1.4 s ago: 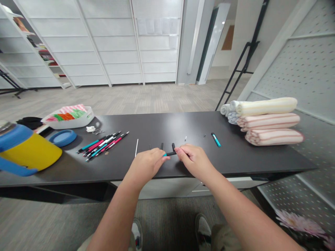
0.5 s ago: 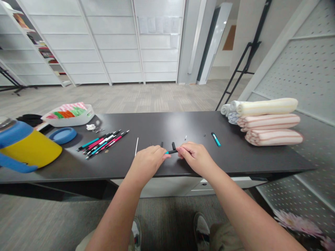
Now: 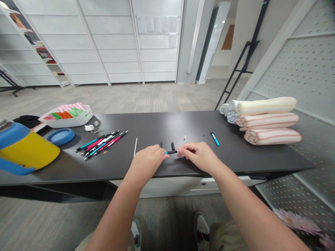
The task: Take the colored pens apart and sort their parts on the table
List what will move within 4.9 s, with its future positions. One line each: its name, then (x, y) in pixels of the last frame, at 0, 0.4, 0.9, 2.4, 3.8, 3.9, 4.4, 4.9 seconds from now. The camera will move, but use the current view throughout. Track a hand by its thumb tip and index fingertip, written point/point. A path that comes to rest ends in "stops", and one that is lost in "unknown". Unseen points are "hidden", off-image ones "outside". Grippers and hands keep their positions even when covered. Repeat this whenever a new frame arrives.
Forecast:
black rubber pen grip: (172, 152) (172, 153) (173, 153) (171, 150) (177, 153) (176, 151) (170, 147) (167, 146)
small metal pen tip: (178, 151) (178, 152) (178, 152) (204, 137) stops
left hand: (167, 157)/(162, 157) (168, 157)/(163, 157) (168, 157)/(163, 157) (167, 154)/(163, 155) (167, 155)/(167, 156) (168, 155)/(166, 157) (165, 152)/(169, 145) (164, 150)/(165, 147)
right hand: (179, 152)/(178, 155) (178, 152)/(179, 159) (177, 154)/(178, 156) (206, 141)/(206, 137) (171, 155)/(171, 155) (172, 154)/(172, 154) (173, 154)/(174, 146) (175, 153)/(175, 153)

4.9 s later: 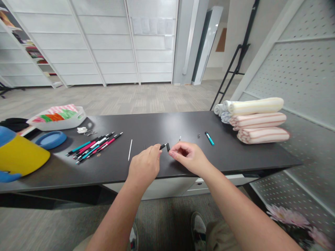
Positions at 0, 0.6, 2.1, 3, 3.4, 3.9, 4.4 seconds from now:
teal pen barrel: hidden hidden hidden (162, 154) (162, 157) (162, 160) (162, 164)
black rubber pen grip: (162, 147) (156, 144) (161, 150) (168, 152) (175, 154) (179, 155) (176, 159)
left hand: (159, 152)/(160, 149) (155, 148)/(155, 145) (160, 154)/(163, 146) (164, 156)/(163, 154) (166, 159)/(164, 162) (168, 162)/(162, 165) (163, 166)/(155, 170)
right hand: (170, 154)/(170, 155) (173, 168)/(172, 168) (172, 166)/(173, 167) (168, 155)/(169, 153) (165, 159)/(167, 154) (167, 157)/(171, 159) (165, 163)/(169, 162)

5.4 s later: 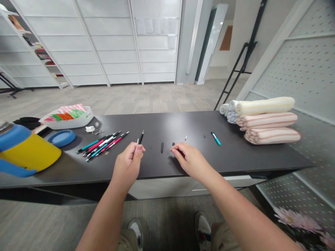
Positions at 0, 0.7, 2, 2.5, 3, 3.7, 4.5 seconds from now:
teal pen barrel: (138, 145) (146, 150) (148, 146) (165, 151) (170, 153) (171, 155) (171, 158)
black pen front tube: (141, 138) (153, 138) (154, 134) (171, 148) (177, 152) (178, 153) (178, 156)
left hand: (141, 147)/(143, 154) (153, 146)/(153, 152) (154, 142)/(152, 150) (167, 153)/(165, 152) (170, 158)/(168, 155) (170, 159)/(170, 155) (171, 159)/(163, 164)
right hand: (174, 151)/(172, 154) (180, 146)/(179, 145) (177, 150)/(179, 151) (177, 149)/(177, 142) (178, 151)/(177, 155) (176, 150)/(180, 158) (175, 154)/(178, 160)

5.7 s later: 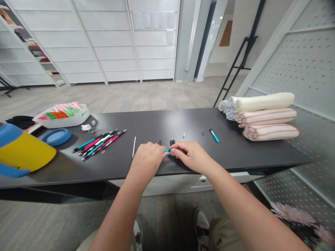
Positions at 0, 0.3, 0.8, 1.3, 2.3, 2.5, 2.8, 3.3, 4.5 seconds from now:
black pen front tube: (173, 149) (174, 149) (174, 148) (173, 150) (182, 138) (183, 136) (174, 144) (163, 148) (161, 147)
white ink refill: hidden hidden hidden hidden (165, 142) (161, 138) (149, 131) (138, 129) (154, 137)
small pen spring: hidden hidden hidden hidden hidden (167, 133) (151, 124) (138, 122) (157, 131)
left hand: (166, 154)/(165, 152) (166, 154)/(165, 152) (166, 153)/(164, 152) (166, 153)/(164, 152) (159, 148)/(161, 147) (156, 145)/(158, 144) (148, 140)/(149, 139) (140, 137)/(142, 137) (154, 143)/(155, 146)
right hand: (172, 152)/(172, 154) (172, 152)/(172, 151) (171, 151)/(171, 150) (173, 149)/(174, 155) (181, 139)/(180, 141) (183, 136)/(181, 136) (174, 145)/(171, 145) (162, 150)/(162, 147) (162, 152)/(162, 150)

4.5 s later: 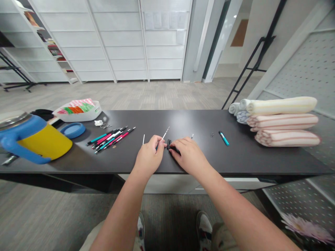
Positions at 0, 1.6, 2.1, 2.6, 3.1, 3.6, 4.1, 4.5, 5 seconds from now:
teal pen barrel: hidden hidden hidden (156, 151) (149, 149) (143, 148) (137, 147) (137, 147) (134, 147)
white ink refill: (164, 135) hidden (147, 131) (168, 141) (172, 139) (151, 146) (145, 150) (146, 149) (144, 146)
small pen spring: (168, 129) hidden (157, 143) (157, 143) (158, 142) hidden hidden hidden hidden
right hand: (171, 150)/(171, 148) (159, 150)/(158, 145) (160, 148)/(160, 145) (168, 141)/(167, 141) (174, 138)/(173, 139) (151, 155)/(149, 154) (147, 154)/(143, 148) (150, 155)/(146, 154) (149, 154)/(142, 149)

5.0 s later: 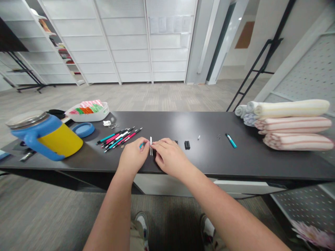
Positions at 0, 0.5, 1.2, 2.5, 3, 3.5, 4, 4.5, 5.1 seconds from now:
teal pen barrel: (141, 146) (151, 145) (167, 143) (167, 139) stops
small pen clicker piece: hidden hidden (176, 147) (177, 144) (178, 144) (178, 144) (189, 142) (196, 139) (202, 136)
left hand: (148, 143)/(149, 144) (157, 134)/(164, 135) (167, 137)/(165, 135) stops
right hand: (157, 154)/(150, 148) (163, 156)/(162, 156) (179, 149)/(176, 151) (179, 147)/(176, 149) (178, 148)/(178, 148) (178, 148)/(178, 148) (190, 142)/(190, 142) (209, 139)/(205, 139) (208, 138)/(205, 135)

